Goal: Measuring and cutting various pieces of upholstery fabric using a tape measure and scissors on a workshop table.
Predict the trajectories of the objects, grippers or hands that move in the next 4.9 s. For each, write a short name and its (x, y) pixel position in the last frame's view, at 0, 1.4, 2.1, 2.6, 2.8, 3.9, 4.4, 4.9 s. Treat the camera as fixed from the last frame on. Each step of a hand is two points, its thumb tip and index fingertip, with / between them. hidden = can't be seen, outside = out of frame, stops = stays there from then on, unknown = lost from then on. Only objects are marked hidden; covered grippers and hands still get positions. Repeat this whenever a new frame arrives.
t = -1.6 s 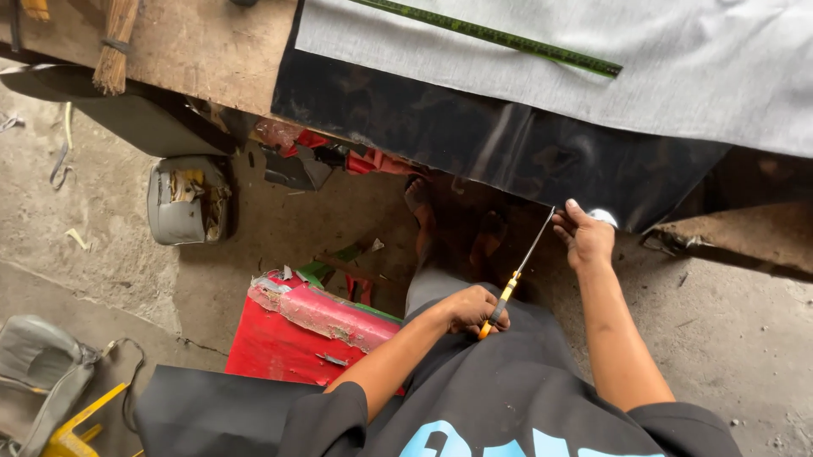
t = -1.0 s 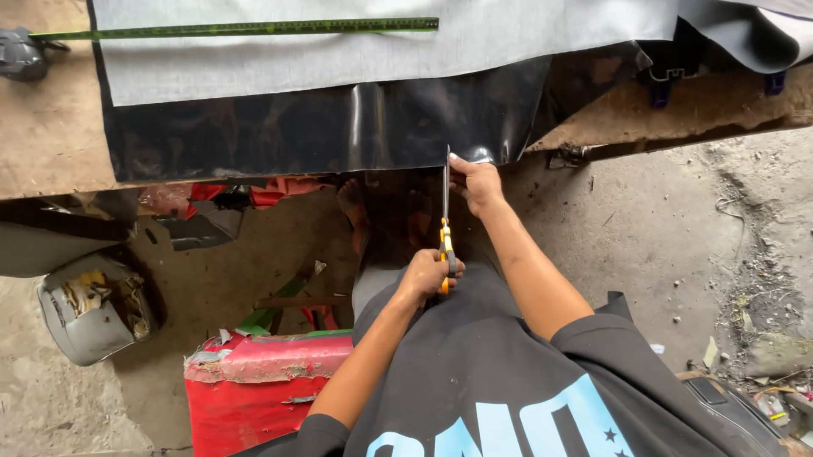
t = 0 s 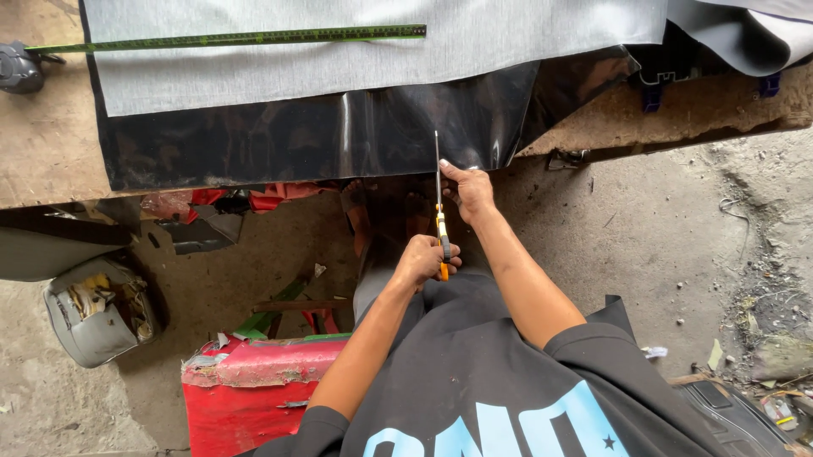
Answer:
orange-handled scissors: (441, 223) (434, 154) (433, 128) (433, 103) (433, 101) (175, 193) (157, 193) (178, 225)
wide grey-backed black vinyl piece: (273, 83) (263, 58) (264, 49) (263, 50) (260, 53) (269, 68) (258, 63) (260, 85)
long grey-backed black vinyl piece: (531, 51) (539, 6) outside outside outside outside outside outside
left hand: (458, 252)/(455, 256) (453, 182)/(450, 188) (450, 156)/(448, 163) (449, 132)/(448, 138) (450, 127)/(448, 133) (212, 188)/(205, 198) (204, 198)/(203, 195) (225, 222)/(219, 221)
right hand: (437, 159)/(441, 172) (452, 161)/(453, 176) (449, 164)/(454, 179) (450, 164)/(452, 177) (451, 164)/(453, 177) (464, 155)/(467, 164) (468, 151)/(472, 162) (473, 182)/(477, 193)

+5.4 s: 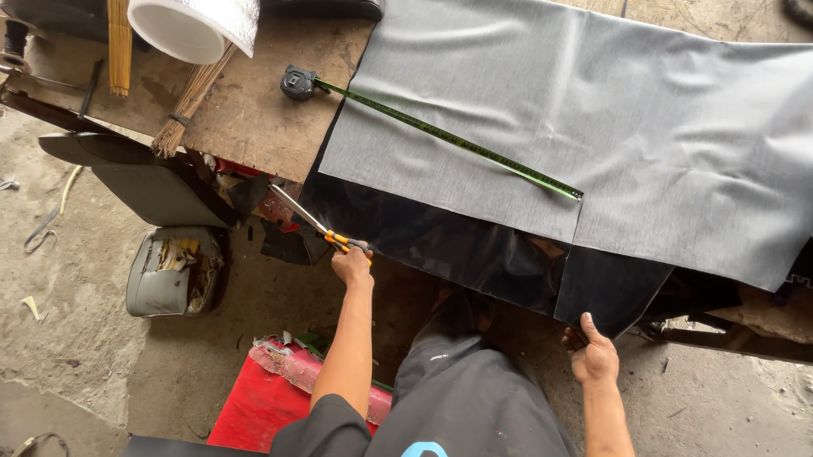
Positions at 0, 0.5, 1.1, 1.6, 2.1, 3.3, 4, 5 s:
orange-handled scissors: (329, 236) (323, 250) (313, 258) (316, 264) (437, 289) (568, 292) (571, 277) (583, 244)
wide grey-backed black vinyl piece: (457, 163) (450, 173) (445, 180) (447, 185) (448, 157) (464, 159) (459, 156) (463, 140)
long grey-backed black vinyl piece: (692, 184) (683, 193) (678, 203) (681, 209) (678, 224) (701, 230) (695, 222) (693, 205)
left hand: (358, 253)/(362, 244) (355, 264)/(354, 257) (350, 269)/(346, 266) (351, 273)/(347, 270) (452, 323)/(449, 321) (580, 312)/(566, 322) (583, 292)/(571, 305) (588, 266)/(587, 276)
right hand: (585, 314)/(581, 321) (580, 332)/(577, 339) (567, 347)/(565, 353) (570, 351)/(566, 356) (559, 344)/(554, 355) (582, 350)/(569, 355) (564, 346)/(560, 356) (568, 349)/(566, 356)

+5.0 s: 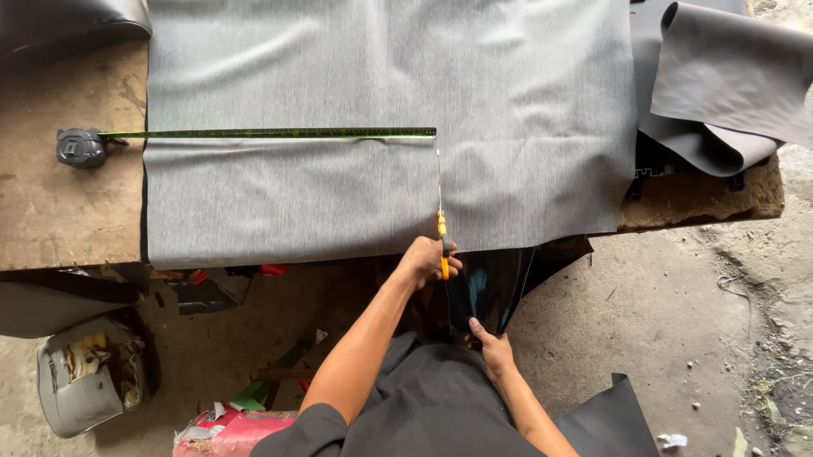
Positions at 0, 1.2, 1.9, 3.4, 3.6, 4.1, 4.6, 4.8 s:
orange-handled scissors: (441, 223) (443, 200) (438, 156) (436, 62) (438, 49) (437, 37) (436, 20) outside
wide grey-backed black vinyl piece: (292, 152) (293, 124) (290, 115) (283, 108) stops
long grey-backed black vinyl piece: (533, 140) (535, 119) (535, 99) stops
left hand: (451, 244)/(456, 253) (455, 219)/(453, 225) (448, 176)/(447, 185) (445, 80)/(447, 87) (446, 72)/(447, 77) (445, 57)/(446, 62) (444, 39)/(446, 45) (446, 25)/(449, 27)
right hand: (471, 320)/(473, 325) (451, 241)/(454, 249) (433, 224)/(449, 239) (435, 221)/(465, 219) stops

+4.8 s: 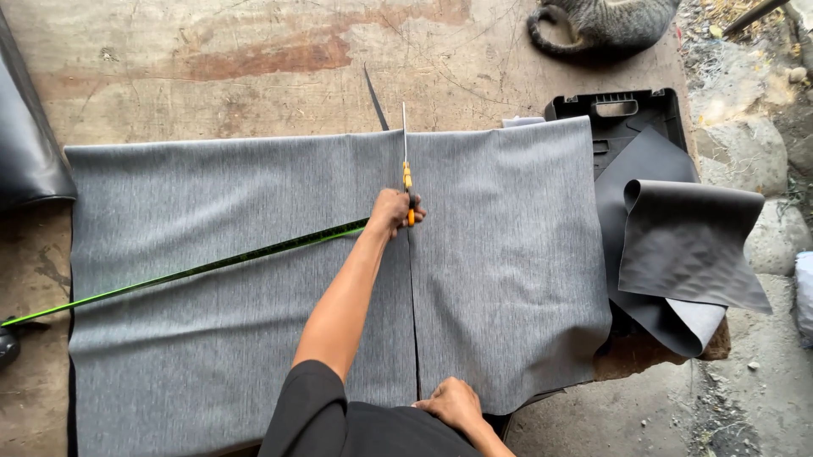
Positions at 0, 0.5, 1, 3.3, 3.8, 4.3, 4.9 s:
orange-handled scissors: (406, 175) (334, 295) outside hidden hidden (99, 246) (84, 261)
wide grey-backed black vinyl piece: (235, 289) (235, 289) (261, 309) outside outside outside outside
left hand: (415, 199)/(419, 204) (343, 341)/(344, 348) outside unknown
right hand: (413, 406)/(436, 418) (410, 394)/(420, 419) (373, 401)/(388, 386) outside outside outside (478, 456)/(487, 451)

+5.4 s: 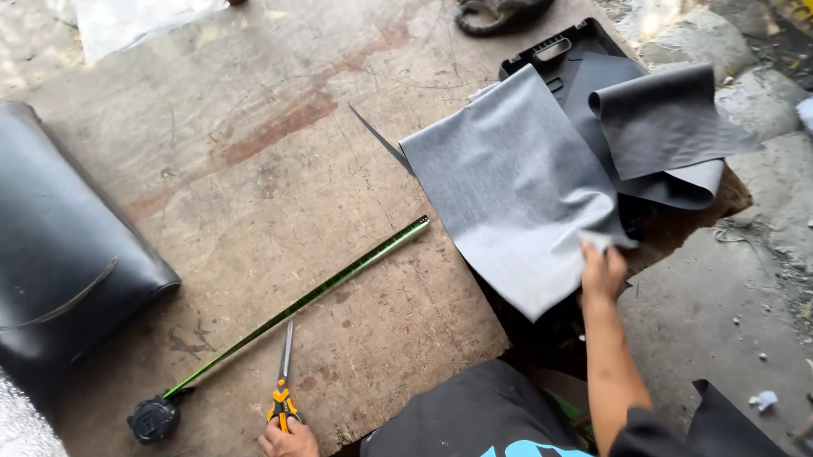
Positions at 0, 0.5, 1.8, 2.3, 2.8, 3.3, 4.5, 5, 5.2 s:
tape measure with green blade: (154, 420) (154, 420) (154, 420) (154, 420) (154, 420) (154, 420) (148, 410) (145, 450) outside
long grey-backed black vinyl piece: (514, 190) (398, 117) (424, 156) (340, 153) (349, 168) (388, 205) (276, 243) stops
left hand: (288, 418)/(277, 420) (322, 412)/(301, 418) (361, 198)/(354, 195) (230, 179)/(208, 168) (426, 326)/(415, 312) (446, 317)/(436, 289) (173, 407)/(144, 394) (165, 443)/(151, 424) outside
right hand: (580, 239)/(582, 239) (300, 178)/(296, 131) (610, 328)/(625, 364) (573, 298)/(625, 289) (563, 302)/(557, 317) (622, 303)/(624, 301) unknown

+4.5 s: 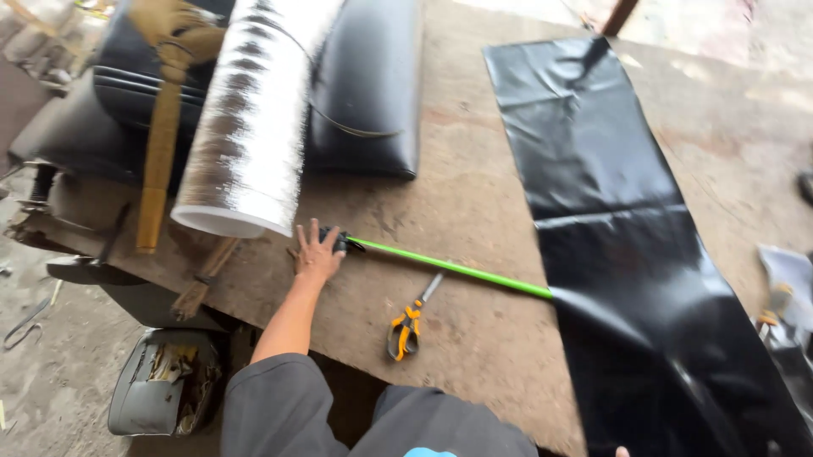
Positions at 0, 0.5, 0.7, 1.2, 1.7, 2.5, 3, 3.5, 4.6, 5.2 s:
tape measure with green blade: (333, 241) (294, 262) (250, 306) outside outside outside (413, 430) (584, 431) (763, 398) (744, 449)
long grey-backed black vinyl piece: (616, 241) (616, 241) (616, 241) (616, 241) (616, 241) (616, 241) (616, 241) (616, 241) (616, 241) (678, 243)
left hand: (342, 254)/(336, 229) (324, 271)/(323, 251) (292, 303)/(288, 293) (264, 441)/(275, 435) outside outside (446, 381)/(447, 378) (529, 357)/(523, 366) (581, 276)/(571, 291) (564, 321)/(538, 314)

